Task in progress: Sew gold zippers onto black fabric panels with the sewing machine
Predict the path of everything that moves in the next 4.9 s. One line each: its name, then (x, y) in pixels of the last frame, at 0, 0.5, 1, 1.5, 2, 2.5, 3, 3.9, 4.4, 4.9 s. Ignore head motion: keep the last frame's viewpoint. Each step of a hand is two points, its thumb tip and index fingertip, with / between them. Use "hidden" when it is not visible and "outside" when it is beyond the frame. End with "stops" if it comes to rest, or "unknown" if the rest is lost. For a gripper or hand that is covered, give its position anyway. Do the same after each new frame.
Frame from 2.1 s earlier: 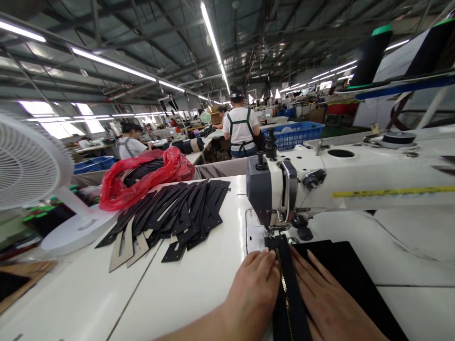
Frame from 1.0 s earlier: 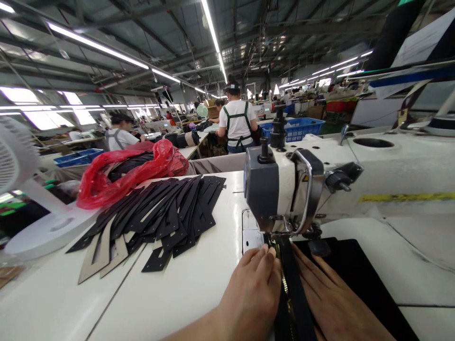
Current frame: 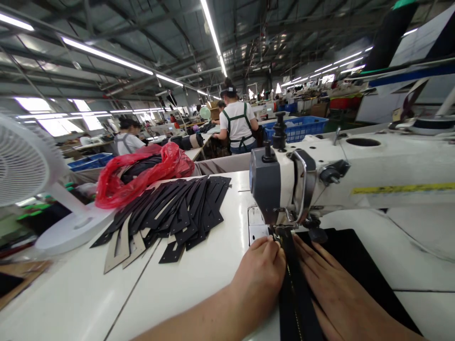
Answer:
black fabric panel with gold zipper: (331, 270) (335, 269) (321, 253) (313, 263) (313, 265) (311, 265) (327, 258) (313, 237) (311, 233) (305, 232)
left hand: (284, 259)/(290, 256) (282, 280)/(292, 273) (283, 261)/(286, 260) (277, 258)/(286, 252) (281, 269)/(287, 256) (277, 271)/(285, 257) (283, 287)/(290, 282) (281, 258)/(284, 255) (281, 255)/(283, 252) (278, 249)/(280, 249)
right hand: (308, 288)/(284, 249) (315, 296)/(289, 262) (308, 272)/(284, 242) (301, 250)/(286, 237) (295, 242)/(296, 251) (296, 228)/(296, 236) (321, 293)/(292, 272) (309, 255)/(282, 243) (305, 247)/(285, 244) (302, 240)/(284, 238)

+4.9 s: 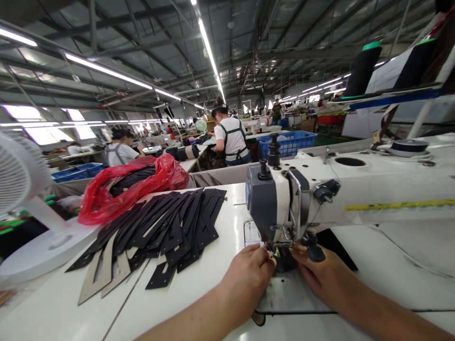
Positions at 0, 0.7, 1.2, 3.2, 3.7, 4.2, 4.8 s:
black fabric panel with gold zipper: (302, 248) (305, 245) (300, 242) (344, 293) (338, 280) (345, 308) (347, 302)
left hand: (275, 268)/(278, 268) (274, 266)/(279, 266) (271, 260)/(274, 265) outside outside/(388, 326) (270, 280)/(275, 267) (270, 271)/(280, 267)

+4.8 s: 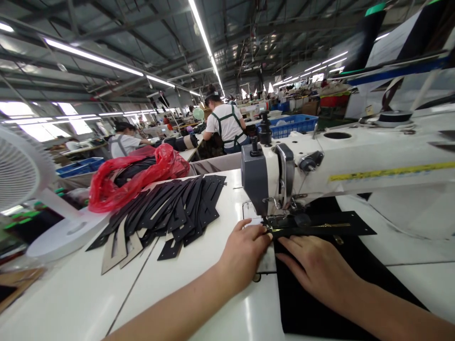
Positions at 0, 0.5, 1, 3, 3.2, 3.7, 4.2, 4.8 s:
black fabric panel with gold zipper: (331, 260) (331, 257) (328, 258) (294, 280) (329, 281) (321, 284) (321, 274) (327, 274)
left hand: (265, 241)/(274, 238) (266, 243)/(274, 240) (269, 238)/(273, 237) (273, 273)/(284, 267) (283, 247)/(290, 235) (272, 239)/(289, 236) (265, 266)/(264, 260) (271, 255)/(266, 260)
right hand: (282, 251)/(277, 244) (283, 239)/(270, 230) (281, 237)/(273, 234) (338, 277)/(306, 254) (328, 243)/(304, 241) unknown

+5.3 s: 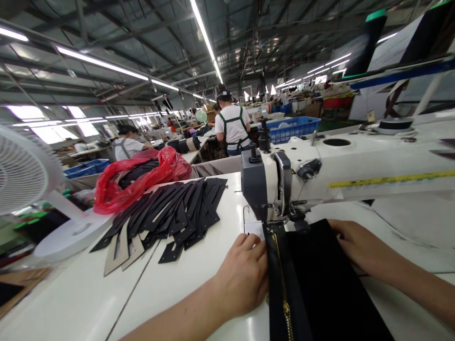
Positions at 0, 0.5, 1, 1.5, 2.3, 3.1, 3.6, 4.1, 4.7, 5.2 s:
black fabric panel with gold zipper: (320, 284) (328, 289) (320, 288) (322, 289) (331, 287) (332, 273) (326, 258) (314, 243) (311, 240) (306, 239)
left hand: (267, 274)/(267, 272) (271, 262)/(269, 265) (268, 258)/(277, 250) (275, 260)/(280, 259) (274, 261)/(283, 254) (281, 279)/(284, 269) (279, 264)/(282, 258) (272, 251)/(274, 249) (266, 263)/(271, 262) (278, 283)/(279, 274)

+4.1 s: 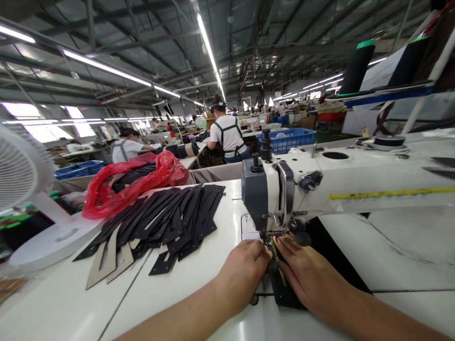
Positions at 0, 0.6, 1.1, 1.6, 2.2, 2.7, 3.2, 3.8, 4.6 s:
black fabric panel with gold zipper: (313, 256) (310, 252) (305, 251) (300, 258) (302, 257) (304, 255) (302, 257) (296, 247) (304, 246)
left hand: (270, 263)/(272, 262) (264, 276)/(270, 276) (277, 299)/(278, 289) (265, 286)/(271, 283) (271, 277)/(278, 269) (270, 276)/(281, 261) (267, 275)/(280, 261) (271, 258)/(266, 256) (270, 260)/(271, 262)
right hand: (284, 258)/(271, 241) (292, 268)/(281, 253) (288, 270)/(273, 264) (290, 254)/(285, 255) (282, 248)/(277, 251) (280, 242)/(284, 248) (283, 240)/(287, 243) (287, 250)/(282, 254) (294, 263)/(274, 256)

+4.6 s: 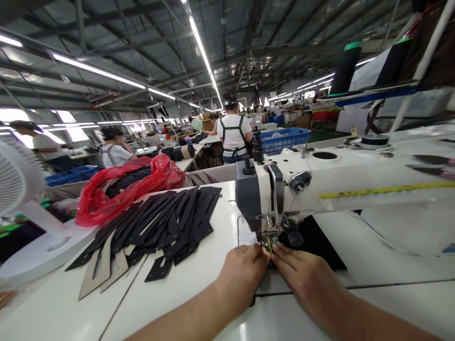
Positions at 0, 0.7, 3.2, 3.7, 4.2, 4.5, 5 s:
black fabric panel with gold zipper: (299, 244) (290, 243) (323, 273) (333, 283) (329, 286) (324, 280) (324, 277)
left hand: (266, 260)/(267, 262) (264, 258)/(268, 261) (290, 338)/(303, 327) outside/(352, 307) (259, 262)/(263, 254) (262, 261)/(266, 255) (266, 263)/(268, 257)

